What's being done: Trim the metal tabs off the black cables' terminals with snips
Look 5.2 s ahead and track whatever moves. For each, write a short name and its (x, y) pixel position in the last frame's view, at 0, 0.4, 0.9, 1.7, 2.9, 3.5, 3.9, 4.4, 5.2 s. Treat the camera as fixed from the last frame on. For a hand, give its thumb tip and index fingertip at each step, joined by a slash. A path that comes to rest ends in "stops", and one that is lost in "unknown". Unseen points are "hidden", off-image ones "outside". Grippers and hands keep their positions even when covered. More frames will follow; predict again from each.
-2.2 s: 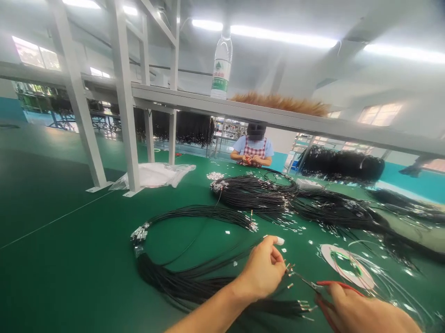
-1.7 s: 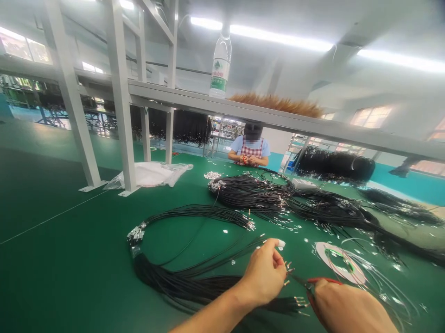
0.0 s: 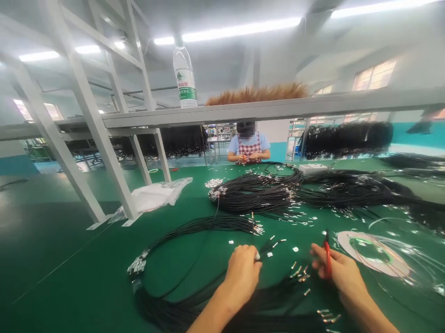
red-handled snips: (327, 256) (324, 255) (336, 254) (318, 259) (317, 266) (295, 279) (294, 279) (293, 280) (297, 278)
black cable with metal terminal: (261, 253) (264, 249) (277, 268) (287, 260) (285, 266) (270, 245) (273, 247) (273, 247) (276, 250)
left hand: (256, 262)/(259, 261) (258, 255)/(262, 257) (270, 275)/(276, 275) (283, 262)/(287, 274) (289, 266)/(282, 269) (272, 248)/(273, 254) (270, 250)/(274, 257) (273, 253)/(276, 260) (281, 255)/(278, 261)
right hand: (310, 239)/(310, 251) (304, 242)/(304, 249) (313, 242)/(310, 250) (297, 254)/(292, 257) (294, 263)/(291, 265) (276, 275)/(293, 295) (276, 275)/(291, 297) (275, 279)/(293, 298) (279, 275)/(294, 293)

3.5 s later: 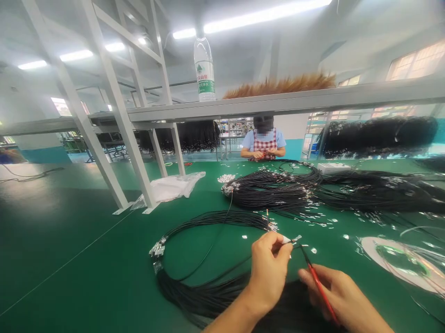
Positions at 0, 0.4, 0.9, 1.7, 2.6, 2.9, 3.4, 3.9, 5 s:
red-handled snips: (315, 279) (314, 280) (313, 280) (317, 279) (337, 266) (338, 269) (338, 267) (338, 266) (330, 262)
black cable with metal terminal: (289, 242) (292, 245) (292, 245) (295, 249) (304, 262) (307, 262) (305, 261) (307, 263) (302, 257)
left hand: (291, 246)/(292, 252) (289, 248)/(293, 255) (291, 250)/(295, 258) (302, 253)/(297, 259) (300, 264)/(305, 274) (299, 266)/(305, 276) (297, 263)/(302, 272) (301, 264)/(308, 275) (301, 258)/(303, 270)
right hand: (294, 273)/(312, 295) (294, 273)/(309, 296) (293, 276)/(311, 298) (297, 274)/(312, 293) (311, 257)/(307, 260) (313, 259)/(311, 266) (311, 258)/(309, 260) (312, 259)/(313, 263) (318, 256)/(323, 264)

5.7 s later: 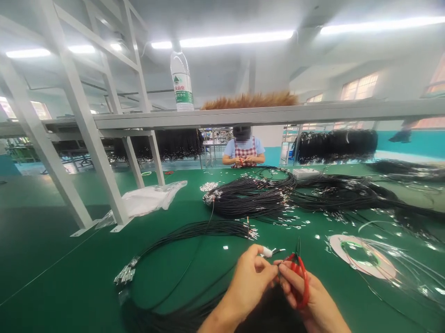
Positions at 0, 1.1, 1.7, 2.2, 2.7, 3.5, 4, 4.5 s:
red-handled snips: (298, 272) (296, 275) (296, 278) (326, 302) outside outside outside outside
black cable with metal terminal: (277, 265) (273, 269) (272, 274) (289, 297) outside outside outside hidden
left hand: (280, 269)/(274, 258) (274, 268)/(268, 248) (275, 269)/(267, 249) (293, 303)/(286, 279) outside outside outside (277, 284)/(273, 280)
right hand: (280, 262)/(278, 271) (273, 276)/(272, 283) (273, 276)/(273, 285) (300, 309)/(329, 321) outside outside outside unknown

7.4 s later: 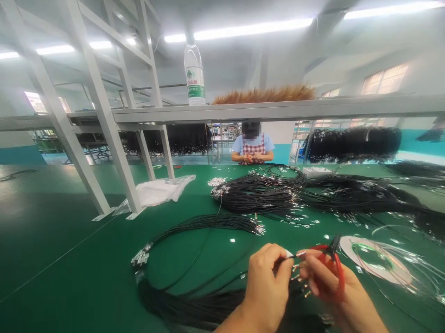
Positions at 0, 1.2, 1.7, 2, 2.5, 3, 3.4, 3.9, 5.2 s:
red-handled snips: (332, 264) (317, 266) (299, 280) (299, 281) (299, 282) (303, 283) (306, 285) (322, 262) (322, 266)
black cable with metal terminal: (290, 257) (286, 251) (279, 244) (280, 246) (281, 247) (284, 252) (284, 256) (288, 253) (292, 259)
left hand: (288, 260)/(293, 271) (289, 257)/(290, 263) (279, 247)/(284, 254) (279, 249)/(286, 257) (278, 251)/(286, 260) (288, 260)/(284, 267) (287, 262)/(283, 269) (293, 256)/(293, 264) (282, 260)/(287, 273)
right hand: (309, 254)/(301, 255) (295, 257)/(295, 267) (280, 268)/(284, 291) (278, 271)/(286, 293) (278, 273)/(295, 299) (280, 277)/(293, 296) (282, 281)/(292, 296) (298, 256)/(293, 256) (299, 258)/(297, 267)

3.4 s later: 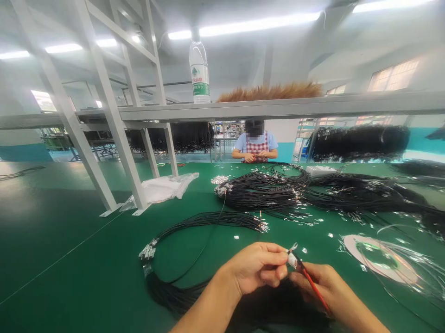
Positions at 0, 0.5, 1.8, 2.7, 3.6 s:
red-handled snips: (310, 280) (326, 259) (327, 262) (323, 263) (317, 264)
black cable with metal terminal: (289, 252) (293, 249) (297, 255) (299, 263) (294, 262)
left hand: (292, 258)/(288, 264) (298, 252)/(297, 260) (287, 256)/(291, 269) (302, 269)/(298, 252) (295, 259)/(287, 241)
right hand: (286, 277)/(296, 291) (303, 252)/(298, 253) (304, 254)/(302, 264) (302, 255)/(300, 264) (294, 262)/(298, 276)

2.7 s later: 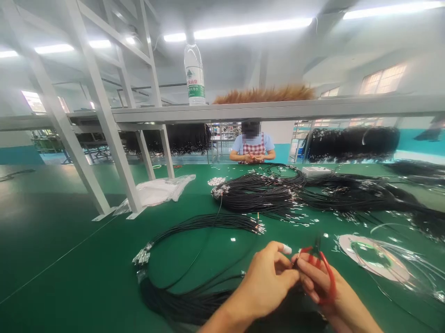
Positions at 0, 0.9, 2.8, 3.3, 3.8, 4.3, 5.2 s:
red-handled snips: (318, 265) (312, 265) hidden (366, 289) (333, 256) (348, 263) (341, 266)
black cable with metal terminal: (295, 265) (289, 265) (308, 295) (310, 291) hidden hidden hidden
black cable with metal terminal: hidden hidden hidden hidden (277, 267) (299, 257) (291, 256)
left hand: (298, 271)/(293, 254) (290, 261)/(282, 243) (312, 291)/(299, 266) (284, 256)/(283, 255) (266, 271)/(274, 263) (289, 256)/(296, 268) (293, 258)/(293, 266)
right hand: (298, 257)/(295, 266) (289, 264)/(293, 278) unknown

